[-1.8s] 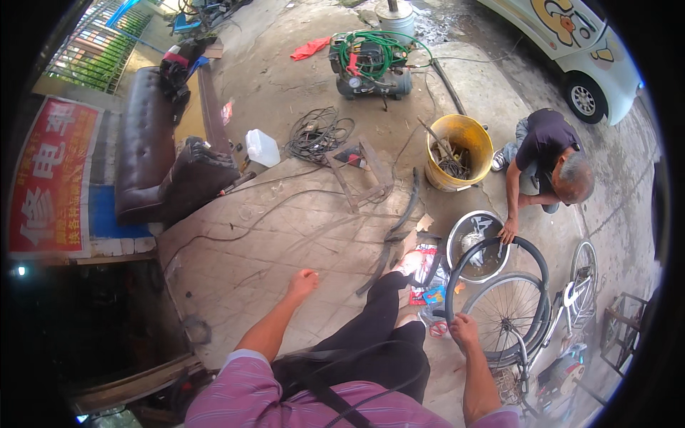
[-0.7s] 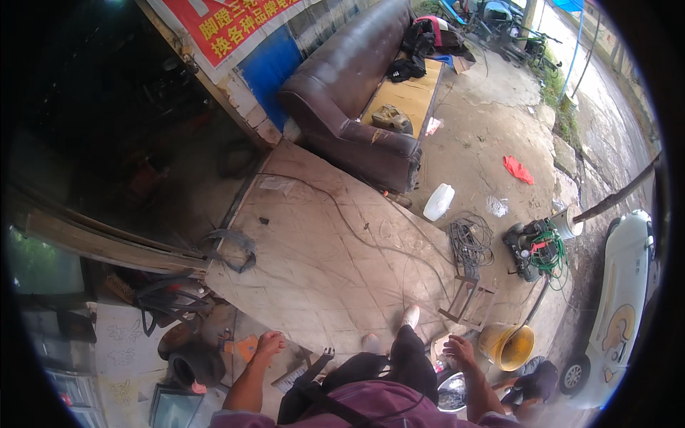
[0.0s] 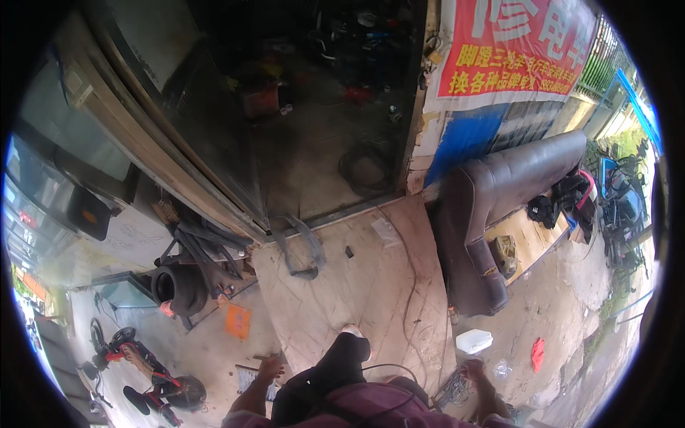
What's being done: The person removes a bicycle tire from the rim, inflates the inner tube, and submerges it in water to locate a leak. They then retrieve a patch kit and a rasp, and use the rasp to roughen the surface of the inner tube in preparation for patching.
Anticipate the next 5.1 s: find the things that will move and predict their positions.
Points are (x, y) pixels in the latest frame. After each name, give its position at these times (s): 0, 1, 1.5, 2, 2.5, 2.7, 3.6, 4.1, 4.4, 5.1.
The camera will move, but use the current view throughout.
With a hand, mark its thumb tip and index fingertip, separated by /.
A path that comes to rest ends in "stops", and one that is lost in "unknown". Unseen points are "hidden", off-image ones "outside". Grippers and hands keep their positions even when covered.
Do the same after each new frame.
left hand: (282, 361)/(281, 362) (237, 252)/(237, 255) (237, 177)/(237, 182) (240, 103)/(241, 106) (249, 90)/(248, 91) (250, 84)/(250, 85) (334, 26)/(334, 29) (365, 20)/(362, 22) (366, 23)/(359, 28) (367, 25)/(363, 29)
right hand: (463, 365)/(464, 368) (412, 207)/(412, 213) (401, 198)/(400, 202) (368, 151)/(366, 157) (355, 120)/(356, 123) (363, 86)/(360, 86) (372, 72)/(369, 71) (421, 62)/(421, 63) (441, 57)/(441, 58) (404, 34)/(404, 36)

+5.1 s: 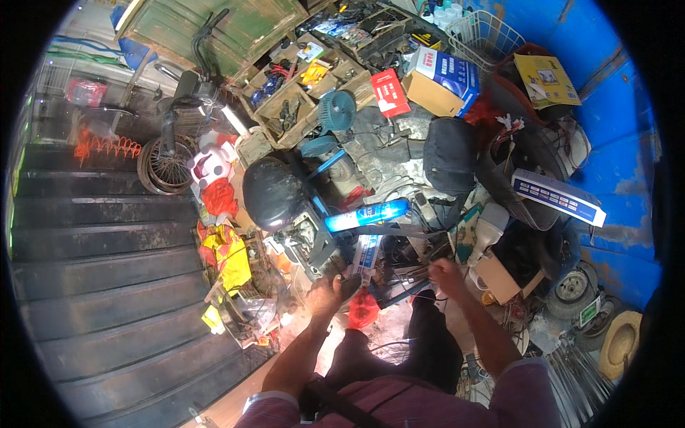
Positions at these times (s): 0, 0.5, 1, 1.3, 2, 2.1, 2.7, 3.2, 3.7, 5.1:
left hand: (338, 277)/(332, 280) (357, 283)/(357, 282) (280, 281)/(283, 281) (267, 280)/(269, 279) (205, 207)/(209, 200) (190, 183)/(193, 175) (199, 131)/(198, 124) (202, 138)/(200, 134) (200, 140)/(198, 137) (307, 93)/(309, 87)
right hand: (430, 270)/(431, 270) (354, 271)/(358, 264) (352, 269)/(361, 267) (349, 267)/(358, 267) (348, 271)/(356, 272) (350, 272)/(359, 273) (349, 274)/(357, 275) (337, 258)/(346, 257) (289, 182)/(303, 179) (309, 183)/(316, 189)

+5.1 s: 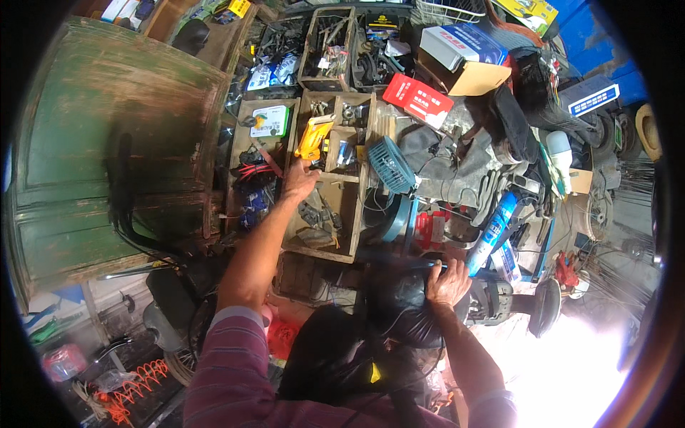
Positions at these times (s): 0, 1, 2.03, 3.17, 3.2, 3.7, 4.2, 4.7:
yellow patch kit box: (315, 138) (321, 149) (308, 187) (433, 232) (432, 232) (445, 248) stops
left hand: (315, 172)/(306, 164) (310, 152)/(311, 143) (307, 192)/(314, 186) (433, 240)/(436, 229) (432, 241)/(435, 231) (441, 253)/(448, 246) (363, 115)/(363, 118) (317, 70)/(315, 72)

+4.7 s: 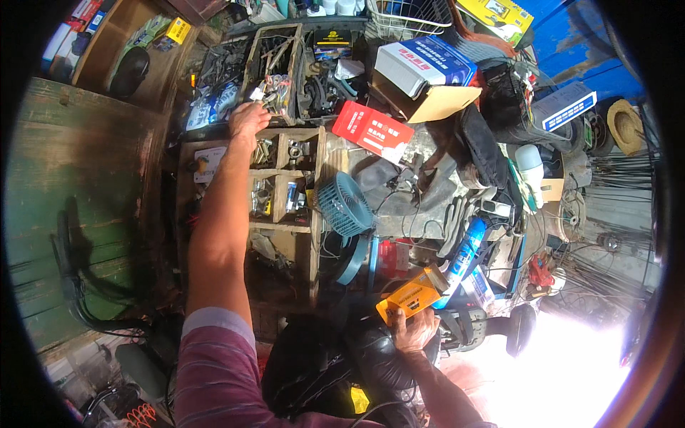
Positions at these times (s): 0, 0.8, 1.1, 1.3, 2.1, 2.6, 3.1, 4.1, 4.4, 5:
yellow patch kit box: (411, 296) (410, 296) (409, 296) (410, 295) (413, 295) (413, 296) (412, 294) (409, 285) (436, 295) (504, 399)
rusty metal rasp: hidden (244, 94) (228, 94) (235, 99) (260, 99) (282, 105) (243, 112) (241, 173) (390, 243) (512, 388)
left hand: (259, 104)/(258, 105) (242, 107)/(236, 102) (206, 102)/(206, 102) (189, 120)/(196, 120) (209, 137)/(215, 128) (231, 164)/(231, 150) (226, 146)/(224, 138) (215, 232)/(206, 213) (318, 343)/(293, 303) (488, 407)/(493, 399)
right hand: (398, 310)/(410, 304) (397, 310)/(408, 306) (397, 310)/(409, 305) (398, 310)/(409, 305) (399, 309)/(411, 304) (400, 309)/(410, 305) (398, 309)/(410, 303) (396, 303)/(402, 301) (422, 321)/(417, 307) (492, 415)/(489, 403)

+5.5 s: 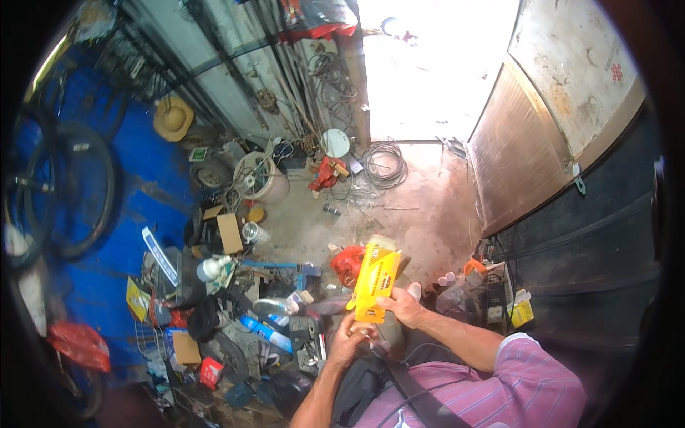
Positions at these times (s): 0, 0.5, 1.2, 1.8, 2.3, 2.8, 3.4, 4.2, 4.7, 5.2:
yellow patch kit box: (376, 281) (446, 202) (429, 101) (443, 82) (444, 55) (425, 41) (419, 33) (412, 35) (414, 38) (414, 52)
rusty metal rasp: (400, 270) (468, 192) (451, 100) (461, 82) (458, 54) (436, 39) (428, 31) (426, 30) (428, 33) (422, 39)
left hand: (366, 331)/(365, 316) (413, 276)/(407, 281) (325, 238)/(324, 245) (379, 132)/(373, 139) (408, 73)/(406, 78) (403, 52)/(404, 56) (417, 33)/(418, 36) (413, 34)/(412, 36) (414, 37)/(414, 39) (415, 51)/(414, 52)
right hand: (374, 300)/(365, 296) (445, 216)/(438, 213) (431, 112)/(425, 112) (442, 84)/(438, 87) (445, 56)/(442, 58) (426, 40)/(424, 43) (423, 30)/(422, 34) (424, 31)/(423, 33) (430, 34)/(427, 34) (425, 39)/(424, 39)

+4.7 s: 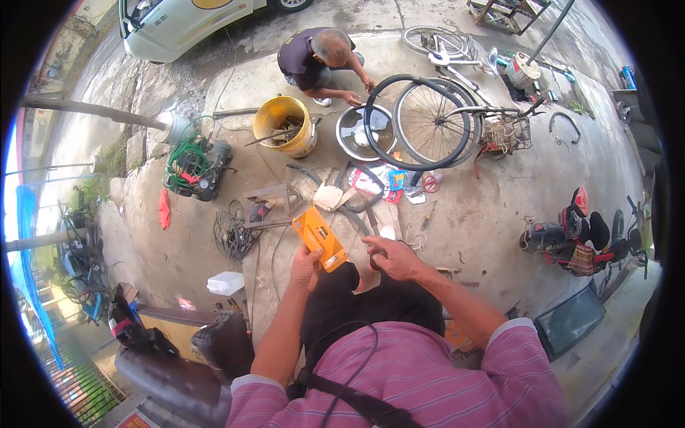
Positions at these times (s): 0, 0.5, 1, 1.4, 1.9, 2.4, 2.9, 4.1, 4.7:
black bicycle inner tube: (417, 122) (417, 122) (417, 122) (417, 122) (417, 122) (415, 125) (415, 126) (378, 127) (382, 131)
yellow patch kit box: (320, 240) (335, 178) (338, 162) (333, 158) (340, 144) stops
rusty metal rasp: (374, 227) (357, 163) (338, 142) (330, 131) (327, 129) (325, 132) (327, 132) (333, 130) (343, 131)
left hand: (319, 249)/(320, 237) (337, 188)/(334, 185) (341, 167)/(339, 167) (332, 159)/(331, 163) (329, 135)/(330, 136) (327, 137)/(327, 135) (328, 138)/(329, 137) (340, 134)/(336, 135) (352, 134)/(348, 135)
right hand: (378, 258)/(366, 240) (365, 184)/(363, 163) (348, 150)/(341, 146) (341, 140)/(337, 133) (345, 141)/(342, 134) (373, 144)/(374, 132) (371, 145)/(375, 136) (350, 143)/(347, 143) (352, 143)/(351, 150)

